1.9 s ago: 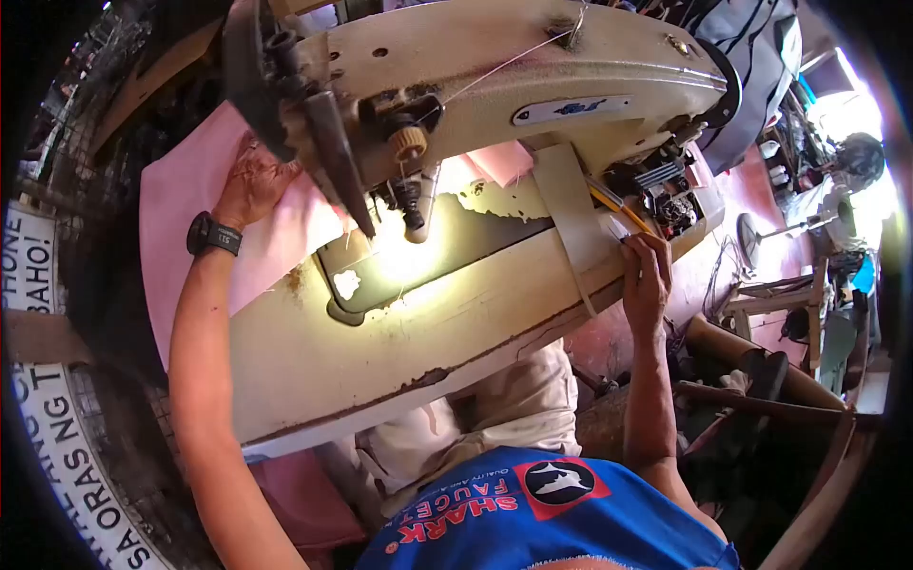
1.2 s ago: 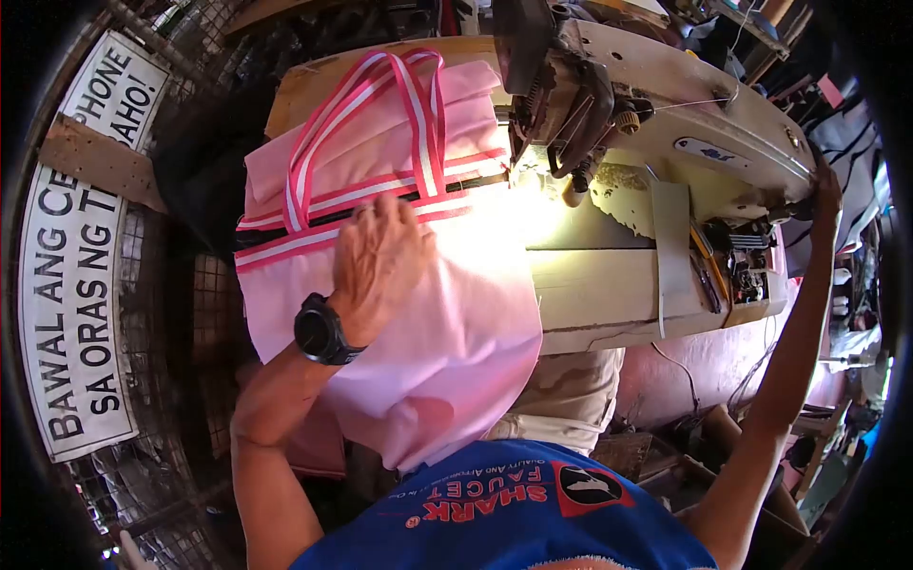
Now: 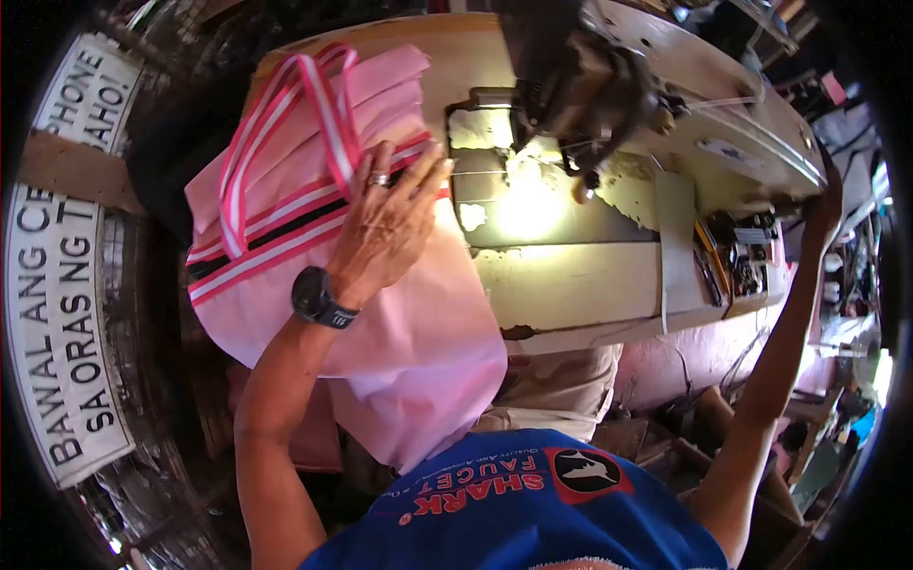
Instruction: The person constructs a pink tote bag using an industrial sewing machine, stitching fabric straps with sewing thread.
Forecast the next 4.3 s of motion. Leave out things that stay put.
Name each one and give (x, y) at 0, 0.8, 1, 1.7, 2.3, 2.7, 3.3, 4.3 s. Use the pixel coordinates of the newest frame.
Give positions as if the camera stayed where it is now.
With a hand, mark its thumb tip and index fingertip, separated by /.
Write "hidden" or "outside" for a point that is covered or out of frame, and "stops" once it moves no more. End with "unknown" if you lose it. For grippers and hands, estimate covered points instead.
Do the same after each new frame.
pink tote bag with striped straps: (349, 256) (348, 267) (337, 271) (337, 271) (333, 258) (332, 254) (331, 259) (307, 279)
dark thread snips: (709, 278) hidden hidden (446, 173) (425, 190) (412, 148) (430, 169) (541, 260)
left hand: (426, 209)/(442, 161) (430, 195)/(420, 190) (440, 176)/(434, 175) (446, 154)/(446, 151) (364, 157)/(377, 137) (367, 152)/(380, 129) (404, 148)/(400, 139) (338, 77)/(339, 67)
right hand: (830, 184)/(831, 164) (714, 284)/(715, 268) (728, 300)/(730, 273) (447, 212)/(453, 197) (399, 206)/(418, 183) (389, 160)/(396, 168) (426, 179)/(442, 175) (544, 241)/(551, 221)

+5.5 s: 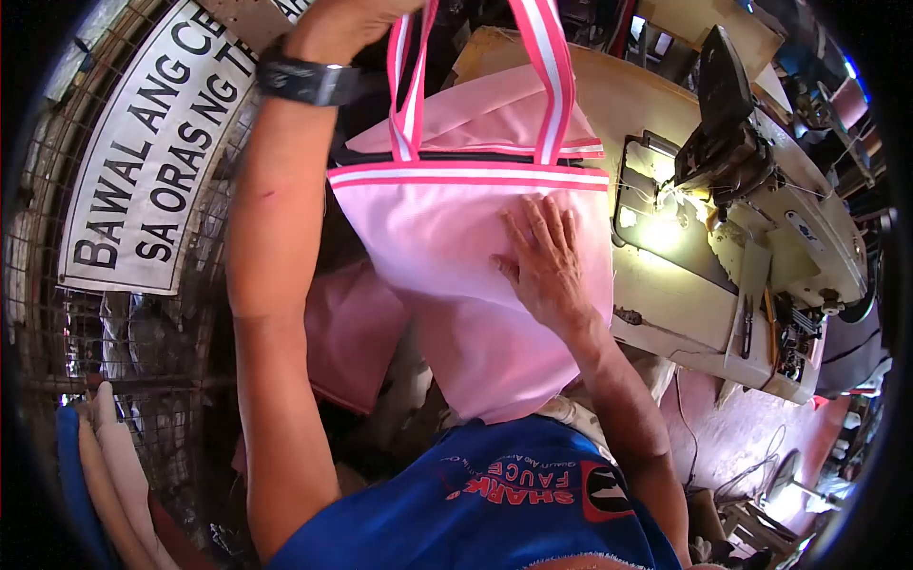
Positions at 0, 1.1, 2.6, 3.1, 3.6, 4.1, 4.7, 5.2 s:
pink tote bag with striped straps: (478, 228) (501, 239) (507, 237) (510, 232) (507, 238) (550, 235) (520, 238) (511, 239)
dark thread snips: (746, 331) (746, 331) (746, 331) (746, 331) (746, 331) (746, 331) (608, 301) (391, 259)
left hand: outside (460, 253)/(470, 227) (392, 216)/(375, 193) (378, 204)/(378, 199) (345, 196)/(375, 213) (371, 226)/(374, 221) (362, 234)/(365, 236) (355, 244)/(351, 242)
right hand: (498, 259)/(507, 212) (563, 287)/(563, 229) (565, 288)/(563, 234) (563, 290)/(565, 236) (565, 291)/(563, 235) (660, 298)/(671, 275) (750, 327)/(759, 310) (412, 276)/(406, 252)

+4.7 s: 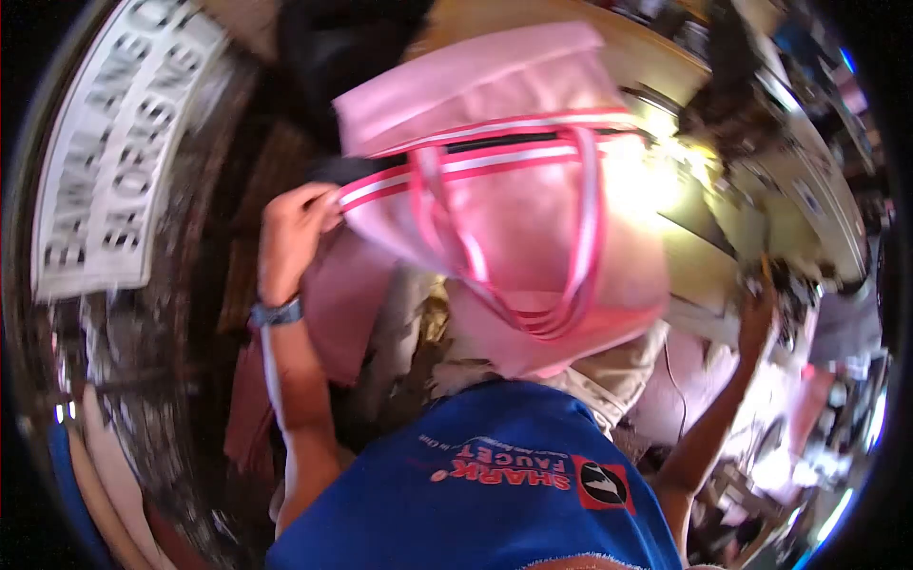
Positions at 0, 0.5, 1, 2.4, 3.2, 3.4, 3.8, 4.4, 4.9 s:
pink tote bag with striped straps: (506, 192) (486, 195) (476, 197) (486, 196) (530, 188) (530, 183) (523, 162) (505, 163) (530, 166)
dark thread snips: (602, 256) (371, 217) (364, 214) (451, 202) (755, 280) (747, 270) (747, 268) (747, 283) (747, 283)
left hand: (333, 194)/(337, 196) (326, 205)/(321, 204) (337, 221)/(333, 218) (327, 178)/(325, 176) (530, 149)/(529, 114) (529, 129)/(529, 94) (547, 103)/(554, 75) stops
right hand: (747, 293)/(756, 276) (389, 237)/(381, 210) (369, 227)/(378, 218) (435, 218)/(446, 167) (751, 276)/(764, 266) (744, 266)/(758, 256) (746, 265)/(761, 252) (602, 234)/(607, 197) (607, 241)/(616, 208)

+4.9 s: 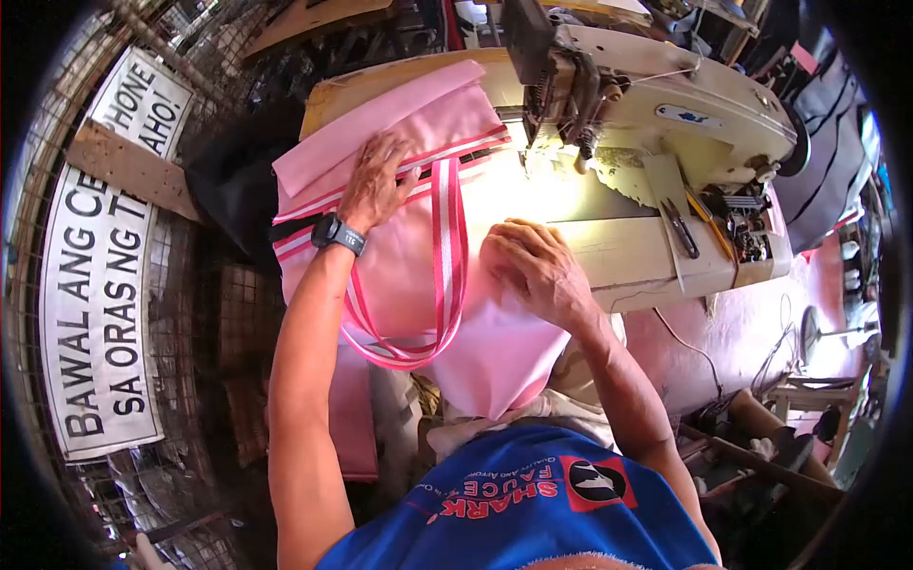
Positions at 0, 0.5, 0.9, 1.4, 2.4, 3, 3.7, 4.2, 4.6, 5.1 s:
pink tote bag with striped straps: (414, 242) (415, 218) (424, 205) (423, 203) (469, 316) (454, 315) (450, 305) (444, 293) (449, 275) (446, 266)
left hand: (415, 170)/(409, 143) (381, 111)/(377, 94) (397, 87)/(397, 73) (378, 74)/(372, 65) (450, 232)/(452, 210) (475, 230)/(462, 183) (482, 222)/(474, 200) (494, 193)/(506, 165) (525, 218)/(535, 201) (517, 213)/(527, 201)
right hand: (506, 275)/(496, 243) (511, 271)/(504, 237) (513, 270)/(505, 233) (498, 288)/(485, 234) (520, 242)/(480, 221) (517, 220)/(487, 226) (515, 244)/(514, 228) (517, 265)/(522, 226) (529, 271)/(528, 242) (529, 268)/(528, 244)

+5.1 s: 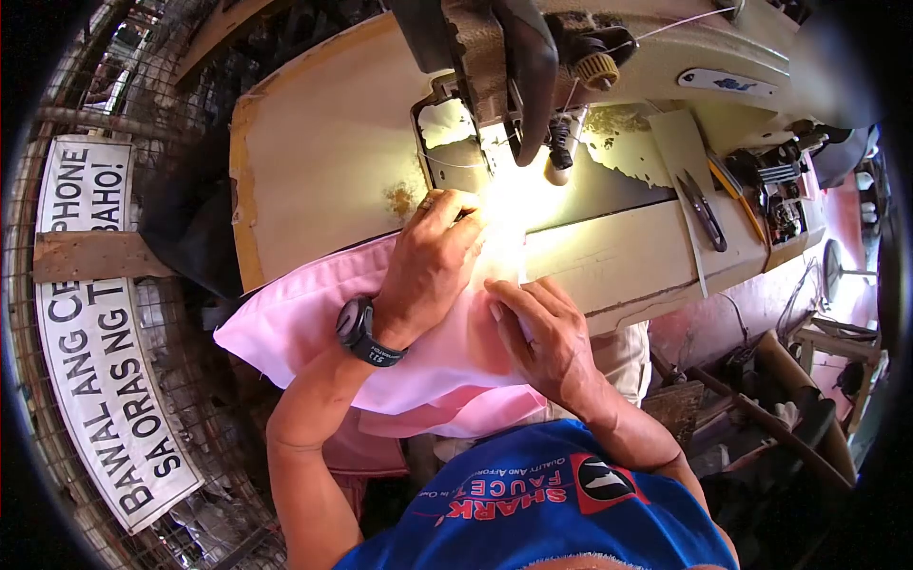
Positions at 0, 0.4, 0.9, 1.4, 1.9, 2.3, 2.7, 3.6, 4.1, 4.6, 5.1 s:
pink tote bag with striped straps: (392, 335) (394, 325) (397, 325) (395, 324) (404, 313) (399, 302) (409, 305) (418, 316) (420, 312) (423, 313) (424, 319)
left hand: (478, 236)/(487, 219) (476, 244)/(486, 222) (474, 248)/(490, 223) (485, 248)/(491, 225) (480, 224)/(487, 204) (471, 205)/(478, 179) (474, 206)/(480, 175) (470, 200)/(480, 174) (476, 203)/(487, 185) stops
right hand: (500, 313)/(493, 286) (500, 310)/(490, 281) (498, 312)/(487, 281) (523, 274)/(525, 240) (521, 183)/(510, 155) (517, 173)/(519, 149) (528, 184)/(522, 160) (527, 178)/(515, 150) (520, 148)/(518, 135) (518, 147)/(510, 127) (567, 158)/(567, 146)

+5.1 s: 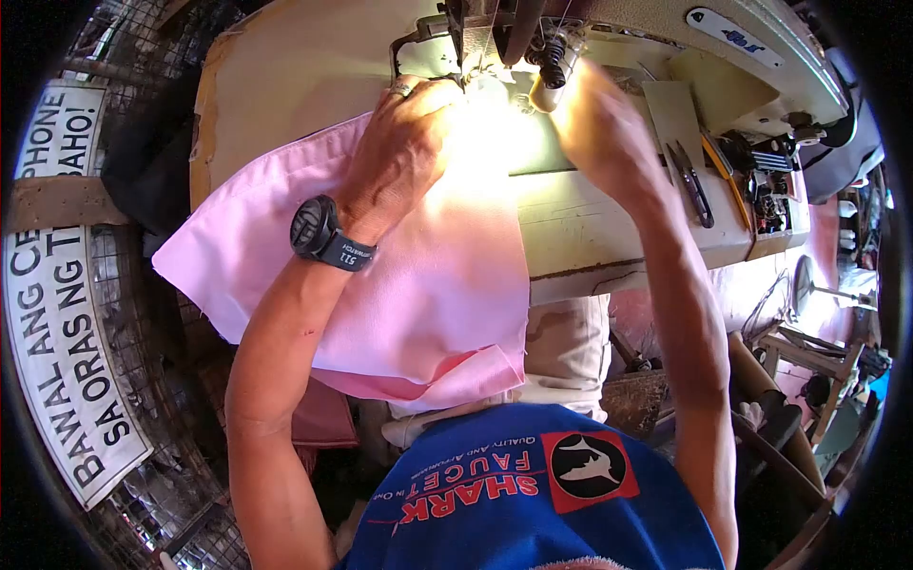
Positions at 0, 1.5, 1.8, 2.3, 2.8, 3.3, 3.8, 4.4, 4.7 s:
pink tote bag with striped straps: (378, 264) (369, 255) (369, 250) (377, 244) (387, 265) (390, 268) (386, 270) (390, 244) (362, 240)
left hand: (450, 133)/(459, 116) (449, 145)/(459, 122) (441, 149)/(459, 121) (444, 136)/(461, 110) (436, 124)/(453, 103) (445, 160)/(469, 147) (442, 153)/(448, 115) (412, 160)/(456, 130) (424, 174)/(454, 135)
right hand: (554, 106)/(555, 93) (734, 173)/(755, 151) (737, 172)/(761, 147) (512, 199)/(504, 163) (488, 249)/(467, 197) (484, 256)/(474, 198) (484, 221)/(478, 202) (506, 231)/(498, 202) (526, 290)/(510, 258)

